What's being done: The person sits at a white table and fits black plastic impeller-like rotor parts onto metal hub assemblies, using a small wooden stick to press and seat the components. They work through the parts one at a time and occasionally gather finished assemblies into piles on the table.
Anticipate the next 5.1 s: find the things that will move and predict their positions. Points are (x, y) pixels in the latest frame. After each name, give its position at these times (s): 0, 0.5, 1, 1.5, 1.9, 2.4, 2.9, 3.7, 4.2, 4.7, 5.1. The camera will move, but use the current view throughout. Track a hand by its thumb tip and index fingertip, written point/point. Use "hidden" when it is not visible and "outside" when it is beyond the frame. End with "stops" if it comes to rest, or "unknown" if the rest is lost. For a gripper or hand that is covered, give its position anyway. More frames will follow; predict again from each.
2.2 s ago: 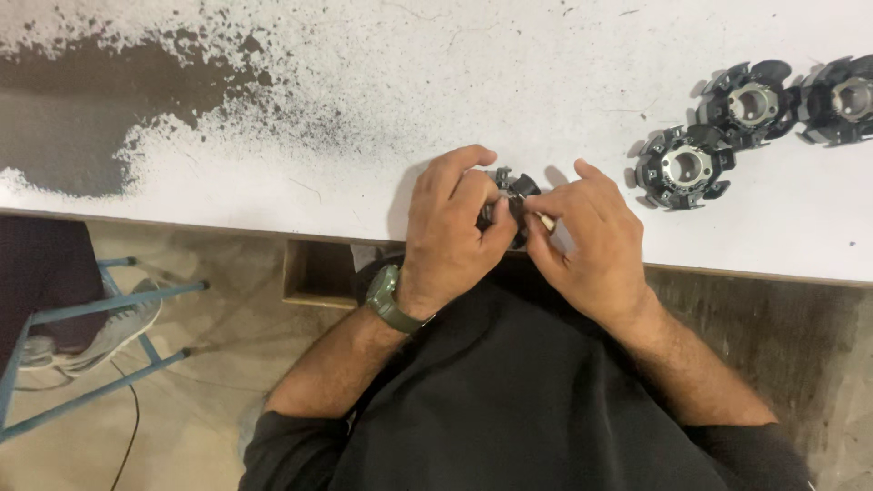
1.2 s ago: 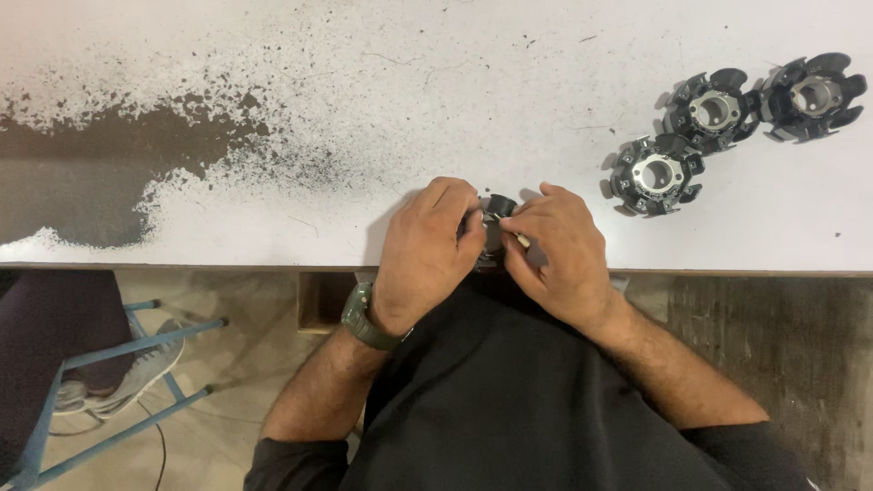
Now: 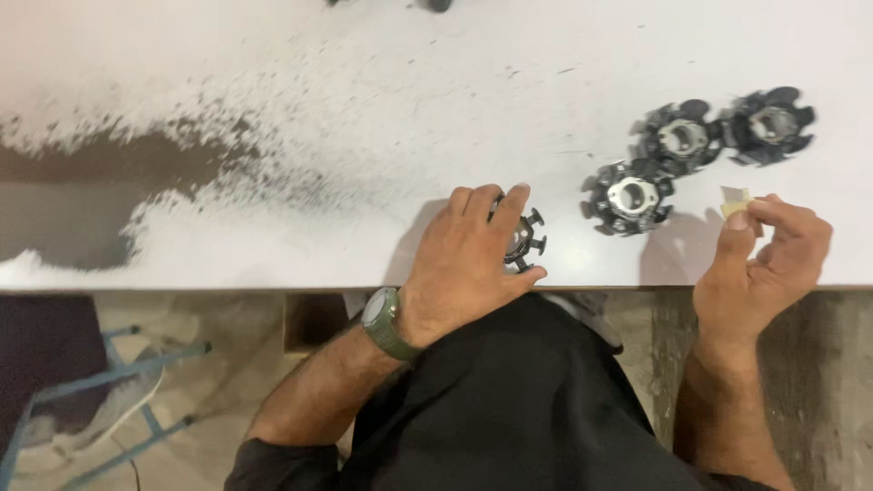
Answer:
black stator ring with metal hub: (510, 235) (654, 194) (718, 110) outside outside hidden hidden hidden hidden hidden hidden
black stator ring with metal hub: (679, 139) (679, 139) (711, 129) hidden hidden hidden hidden hidden hidden hidden hidden
small blade with taped handle: (737, 203) (810, 187) outside (798, 159) (730, 142) (645, 176) (582, 227) (512, 233) (521, 234) (525, 292) (523, 294)
handful of black plastic bobbins: hidden hidden hidden hidden outside (472, 84) (481, 200) stops
black plastic bobbin: hidden hidden hidden hidden hidden hidden (443, 221) (502, 258) stops
left hand: (549, 277)/(534, 184) (671, 232)/(701, 131) (723, 174)/(793, 57) (760, 198)/(795, 104) (499, 6)/outside (506, 118)/(507, 89) (416, 231)/(389, 197) (485, 284)/(477, 241) (481, 275)/(486, 260) (485, 278)/(485, 267) (488, 279)/(492, 273)
right hand: (739, 220)/(754, 210) (808, 210)/(805, 197) outside outside (735, 170)/(740, 165) (642, 199)/(646, 183) (573, 247)/(577, 231) (496, 278)/(503, 243) (500, 285)/(514, 245) (513, 288)/(521, 278) (510, 289)/(516, 279)

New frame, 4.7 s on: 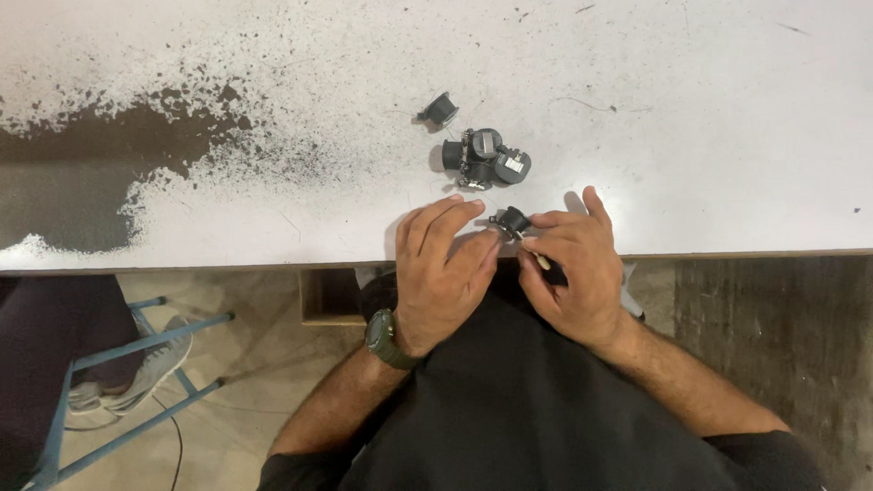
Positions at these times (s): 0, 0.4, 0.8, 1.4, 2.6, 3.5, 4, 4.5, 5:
small blade with taped handle: (537, 256) (536, 259) (537, 260) (513, 240) (533, 207) (526, 245) (519, 247) (589, 179) (558, 143)
black plastic bobbin: (511, 222) (512, 223) (509, 222) (509, 224) (510, 229) (516, 229) (517, 231) (541, 179) (543, 182)
left hand: (494, 243)/(493, 232) (498, 244)/(501, 238) (494, 242)/(493, 234) (485, 240)/(482, 226) (476, 240)/(478, 235) (496, 245)/(485, 239) (499, 246)/(491, 240) (506, 228)/(506, 212) (562, 223)/(522, 192)
right hand: (525, 253)/(532, 242) (522, 254)/(527, 244) (523, 255)/(528, 250) (528, 245)/(519, 242) (510, 249)/(523, 218) (523, 258)/(530, 248) (524, 254)/(529, 249) (593, 197)/(586, 184) (556, 183)/(557, 163)

